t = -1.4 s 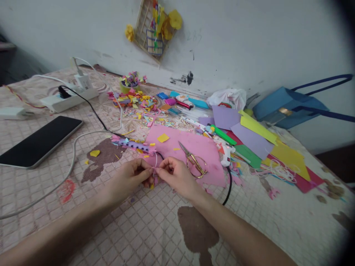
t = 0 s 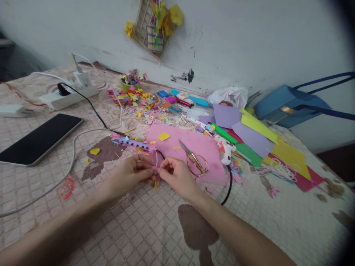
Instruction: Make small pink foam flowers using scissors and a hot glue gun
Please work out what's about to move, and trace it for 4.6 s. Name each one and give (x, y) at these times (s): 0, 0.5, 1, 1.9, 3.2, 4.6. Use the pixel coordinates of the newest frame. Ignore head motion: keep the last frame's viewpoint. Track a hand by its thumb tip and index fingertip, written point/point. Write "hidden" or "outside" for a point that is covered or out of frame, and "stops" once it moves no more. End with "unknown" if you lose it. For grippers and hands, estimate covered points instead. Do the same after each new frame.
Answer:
left hand: (158, 171)/(153, 164) (155, 170)/(152, 163) (156, 170)/(152, 162) (155, 170)/(152, 162) (156, 167)/(151, 163) (155, 163)/(152, 161)
right hand: (159, 171)/(161, 174) (163, 167)/(163, 171) (164, 170)/(162, 168) (158, 174)/(157, 172) (173, 164)/(175, 170) (170, 170)/(166, 173)

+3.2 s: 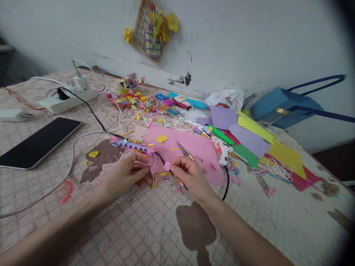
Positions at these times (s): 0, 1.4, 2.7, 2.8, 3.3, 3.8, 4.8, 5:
small pink foam flower with thin stem: (154, 167) (155, 167) (151, 166) (150, 165) (150, 165) (150, 165) (158, 179) (158, 182)
left hand: (154, 168)/(149, 164) (153, 165)/(150, 163) (154, 168)/(151, 175) (153, 167)/(149, 173) (153, 167)/(147, 172) (152, 170)/(148, 172) (160, 188)/(151, 190) (160, 190)/(152, 193)
right hand: (170, 166)/(172, 171) (167, 171)/(163, 174) (158, 171)/(154, 168) (166, 166)/(161, 162) (162, 173)/(159, 171) (159, 174)/(162, 176) (163, 172)/(161, 174) (163, 172)/(161, 174)

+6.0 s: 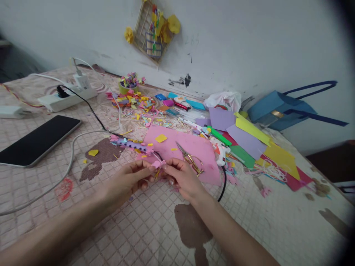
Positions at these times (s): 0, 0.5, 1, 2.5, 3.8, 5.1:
small pink foam flower with thin stem: (157, 165) (161, 165) (161, 167) (162, 173) (162, 168) (162, 169)
left hand: (157, 168)/(153, 173) (162, 168)/(158, 175) (162, 169)/(157, 176) (161, 179)/(157, 178) (163, 172)/(159, 174) (165, 171)/(161, 174)

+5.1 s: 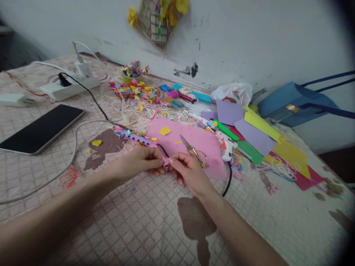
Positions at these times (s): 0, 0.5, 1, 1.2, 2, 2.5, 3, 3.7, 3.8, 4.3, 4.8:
right hand: (169, 159)/(169, 167) (167, 160)/(169, 167) (163, 168)/(163, 167) (161, 169)/(161, 168) (166, 161)/(168, 170) (166, 160)/(168, 166) (168, 162)/(169, 167) (167, 161)/(171, 167) (168, 161)/(172, 167) (166, 162)/(171, 169) (170, 160)/(172, 169)

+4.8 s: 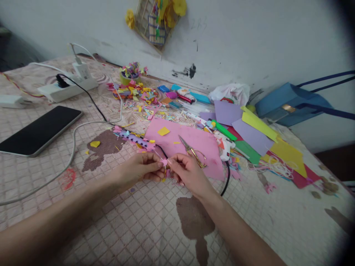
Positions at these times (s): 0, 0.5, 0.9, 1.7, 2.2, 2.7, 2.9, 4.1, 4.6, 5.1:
white hot glue gun: (224, 146) (224, 146) (224, 146) (224, 146) (224, 146) (225, 144) (232, 139) (231, 135) (216, 143) (219, 143)
right hand: (168, 160)/(170, 169) (165, 167)/(165, 171) (167, 159)/(168, 169) (170, 157)/(170, 167) (221, 149)/(220, 155) (225, 148)/(229, 155) (231, 147)/(235, 153) (223, 145)/(221, 148) (210, 152)/(210, 152) (211, 154)/(210, 149)

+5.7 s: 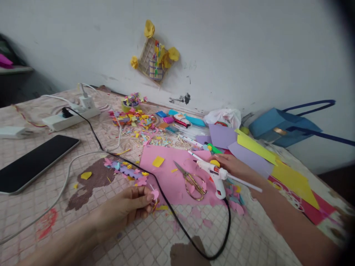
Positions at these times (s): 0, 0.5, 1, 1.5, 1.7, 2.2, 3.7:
white hot glue gun: (215, 174) (215, 174) (215, 174) (215, 174) (215, 174) (213, 168) (194, 198)
white marker pen: (196, 157) (195, 155) (203, 141) (211, 132) (206, 138) (205, 141) (205, 141)
right hand: (214, 156)/(209, 162) (196, 158)/(205, 162) (203, 147)/(207, 151) (212, 136)/(211, 135) (219, 137)/(218, 136) (208, 179)/(216, 184) (201, 209)/(203, 215)

